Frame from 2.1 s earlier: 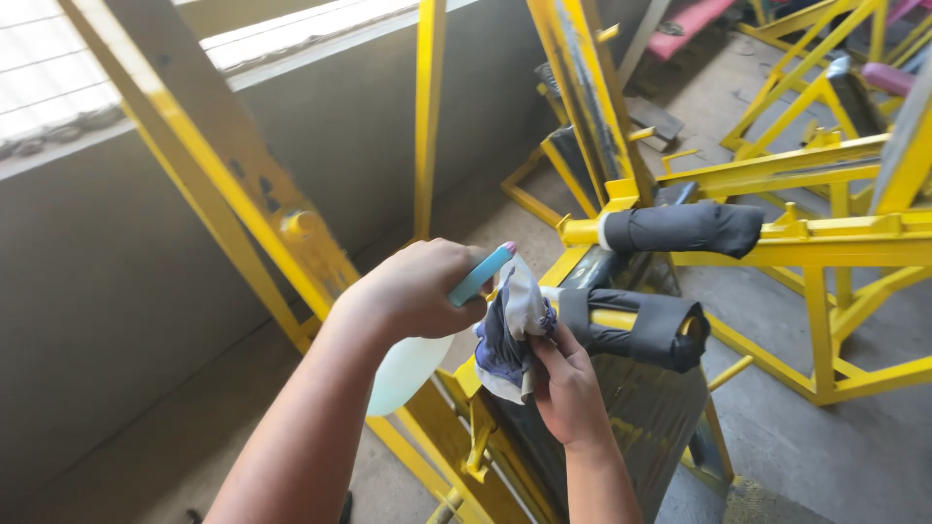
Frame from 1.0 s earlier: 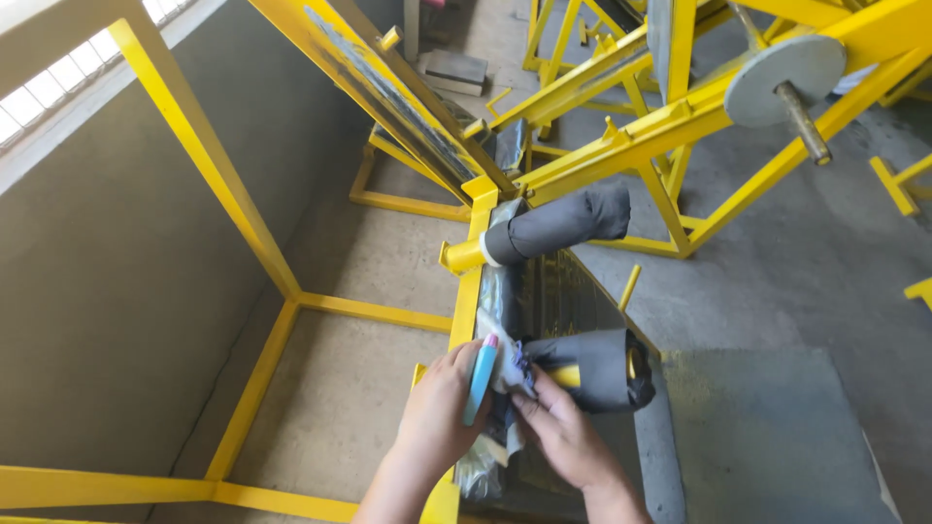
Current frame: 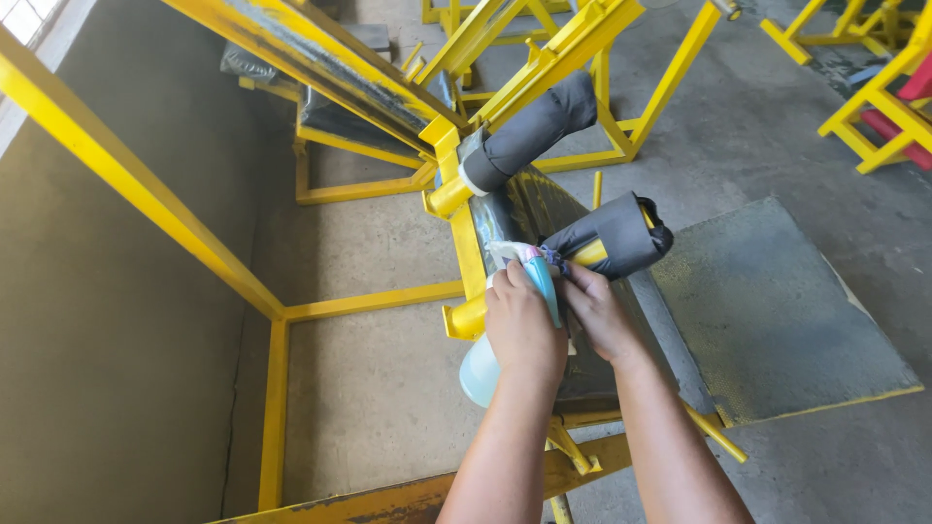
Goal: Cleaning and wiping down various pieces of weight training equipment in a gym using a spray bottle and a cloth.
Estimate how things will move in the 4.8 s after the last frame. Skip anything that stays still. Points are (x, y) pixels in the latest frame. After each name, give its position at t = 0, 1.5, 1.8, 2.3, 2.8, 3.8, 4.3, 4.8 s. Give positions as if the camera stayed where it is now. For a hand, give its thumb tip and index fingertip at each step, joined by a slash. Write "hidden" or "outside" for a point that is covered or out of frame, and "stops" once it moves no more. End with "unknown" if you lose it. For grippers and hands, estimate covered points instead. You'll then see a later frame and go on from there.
translucent spray bottle with blue and pink trigger: (502, 342) (374, 426) (387, 410) (393, 393) (397, 391) (286, 386) (92, 351) (113, 282)
purple and white cloth: (536, 268) (291, 227) (389, 292) (348, 242) (360, 237) (160, 151) outside (71, 42)
left hand: (546, 307)/(515, 263) (379, 377)/(369, 345) (393, 360)/(373, 329) (389, 341)/(368, 320) (397, 339)/(374, 309) (297, 332)/(295, 296) (72, 297)/(44, 257) (92, 214)/(67, 193)
right hand: (557, 279)/(541, 269) (373, 290)/(329, 241) (443, 327)/(399, 299) (404, 289)/(373, 223) (404, 287)/(378, 216) (248, 199)/(164, 103) outside (134, 126)/(16, 32)

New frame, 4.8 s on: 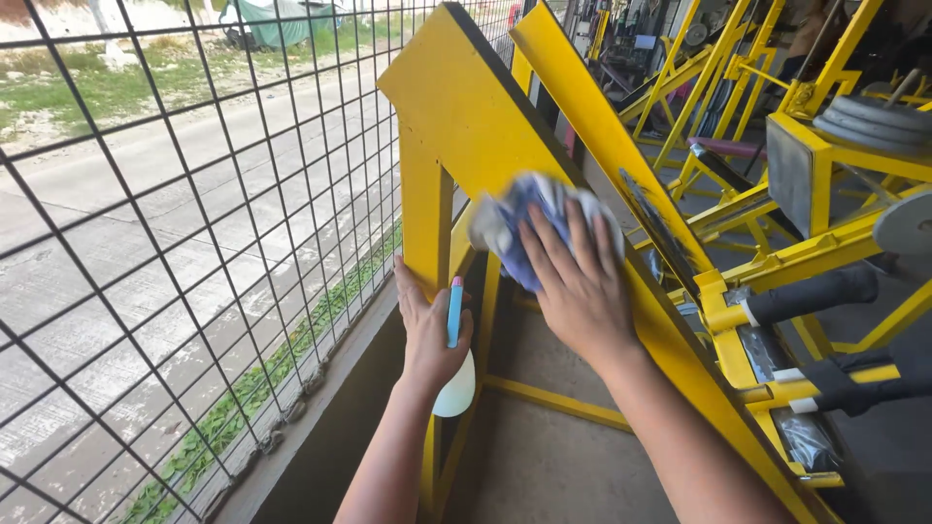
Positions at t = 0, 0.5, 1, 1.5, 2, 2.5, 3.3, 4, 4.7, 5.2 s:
translucent spray bottle with blue and pink trigger: (454, 364) (462, 357) (458, 352) (495, 384) (618, 477) outside outside (259, 517) (259, 517) outside
purple and white cloth: (542, 229) (540, 188) (420, 60) (571, 208) (710, 371) (713, 411) (481, 296) (361, 466) (339, 382) (383, 503)
left hand: (464, 314)/(458, 295) (466, 315)/(448, 296) (458, 315)/(441, 299) (498, 347)/(487, 325) (625, 442)/(634, 415) (631, 500)/(639, 450) (440, 483)/(441, 457) (283, 474)/(291, 452) (285, 480)/(292, 463) outside/(294, 498)
right hand: (539, 279)/(526, 222) (530, 229)/(525, 177) (446, 106)/(423, 38) (591, 248)/(608, 204) (727, 415)/(743, 375) (722, 456)/(748, 406) (479, 344)/(441, 321) (360, 487)/(342, 463) (349, 421)/(324, 397) outside/(371, 515)

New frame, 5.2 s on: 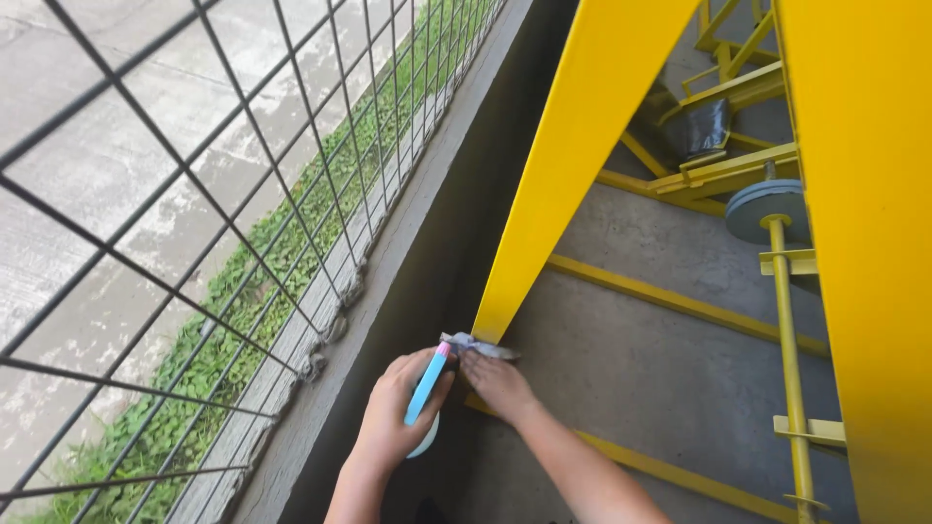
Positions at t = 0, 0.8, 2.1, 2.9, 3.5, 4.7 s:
translucent spray bottle with blue and pink trigger: (422, 408) (532, 409) (733, 342) (553, 291) (583, 303) (642, 292)
purple and white cloth: (478, 348) (595, 271) (730, 280) (537, 212) (566, 212) (571, 147)
left hand: (449, 379)/(447, 351) (550, 371)/(560, 336) (748, 289)/(745, 275) (560, 239)/(553, 216) (577, 241)/(587, 212) (576, 187)/(595, 142)
right hand: (480, 376)/(466, 358) (595, 296)/(624, 254) (741, 292)/(731, 255) (571, 289)/(598, 239) (598, 311)/(602, 263) (638, 261)/(618, 225)

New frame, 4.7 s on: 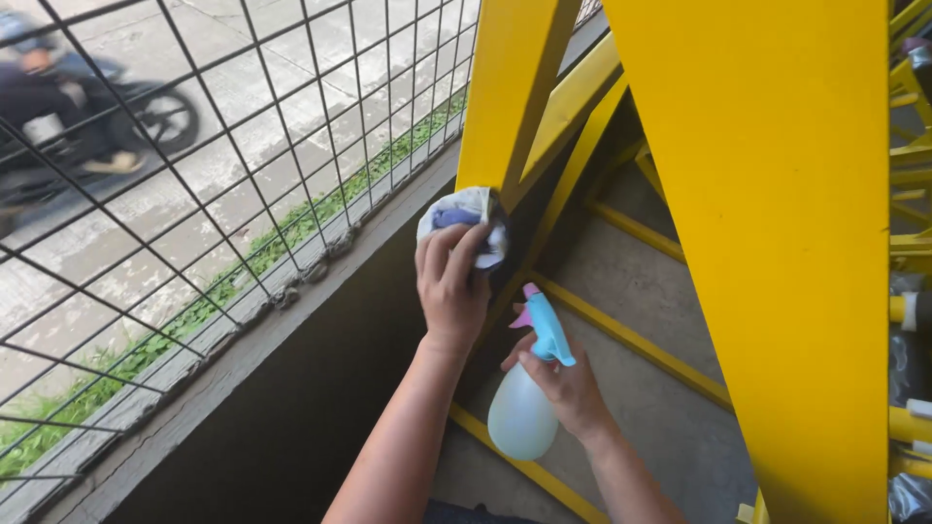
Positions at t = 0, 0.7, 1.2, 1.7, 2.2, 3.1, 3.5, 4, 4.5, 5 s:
translucent spray bottle with blue and pink trigger: (527, 390) (515, 418) (473, 430) (475, 431) (463, 447) (457, 448) (458, 459) (522, 515) outside outside
purple and white cloth: (463, 229) (423, 342) (391, 338) (430, 311) (430, 348) (427, 365) (428, 375) (517, 400) outside outside
left hand: (470, 267)/(483, 228) (440, 364)/(449, 334) (380, 327)/(391, 321) (423, 299)/(431, 291) (424, 347)/(435, 347) (422, 360)/(428, 356) (427, 368)/(443, 364) (506, 390)/(524, 392) outside outside
right hand: (524, 357)/(523, 311) (506, 380)/(513, 329) (443, 396)/(443, 374) (456, 394)/(462, 372) (442, 409)/(449, 390) (439, 409)/(447, 389) (442, 417)/(452, 394) (543, 479)/(556, 454) outside outside

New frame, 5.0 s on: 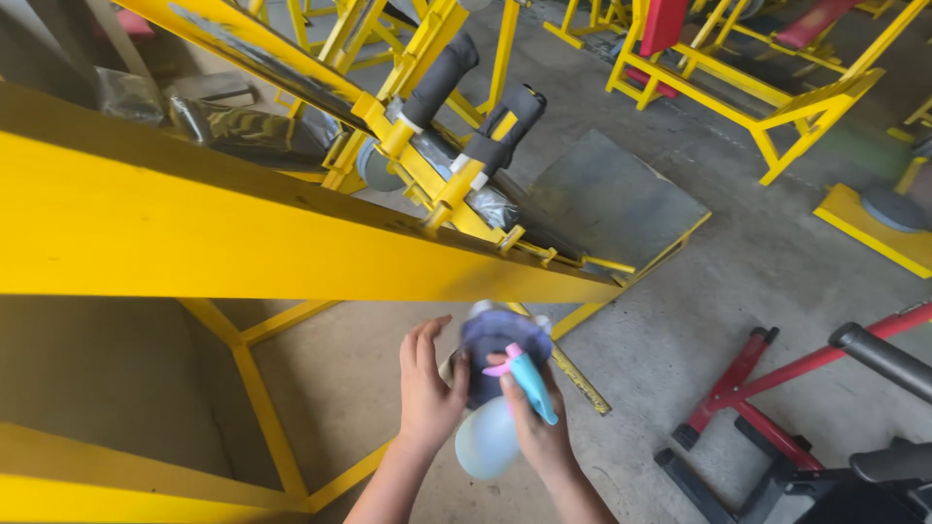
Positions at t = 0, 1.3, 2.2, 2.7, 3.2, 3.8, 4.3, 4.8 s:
translucent spray bottle with blue and pink trigger: (498, 419) outside outside outside outside (781, 456) (803, 466) (808, 470)
purple and white cloth: (504, 349) outside outside outside outside (891, 463) outside outside
left hand: (462, 355)/(443, 320) outside outside outside outside/(886, 502) (801, 457)/(853, 429) (828, 459)/(890, 440) (829, 459)/(895, 443)
right hand: (506, 379)/(506, 351) outside outside outside outside (878, 481)/(916, 469) outside outside

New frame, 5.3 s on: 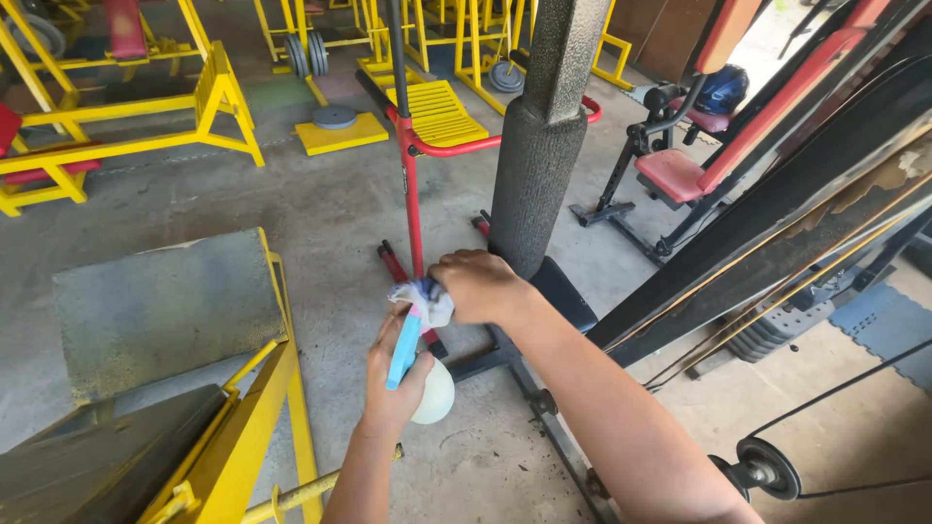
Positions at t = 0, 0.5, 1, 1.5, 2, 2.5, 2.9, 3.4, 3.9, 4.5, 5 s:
translucent spray bottle with blue and pink trigger: (419, 376) (405, 382) (408, 368) (420, 374) (484, 347) (502, 338) (492, 339) (481, 354) (475, 350) (465, 351) (457, 354)
purple and white cloth: (428, 301) (425, 301) (440, 284) (505, 374) (567, 186) (588, 264) (594, 137) (587, 271) (597, 146) (545, 198) (508, 223)
left hand: (423, 353)/(418, 313) (416, 360)/(425, 330) (420, 349)/(429, 320) (445, 357)/(437, 320) (509, 314)/(506, 287) (521, 307)/(522, 281) (510, 313)/(511, 283) (501, 313)/(510, 284) (502, 334)/(503, 296) (493, 328)/(494, 288) (488, 332)/(484, 294)
right hand: (456, 305)/(434, 275) (452, 329)/(441, 302) (437, 310)/(435, 269) (509, 382)/(513, 357) (567, 228)/(570, 171) (601, 284)/(601, 236) (581, 175)/(583, 124) (584, 295)/(591, 254) (578, 214)/(542, 176) (538, 268)/(523, 228) (502, 262)/(486, 236)

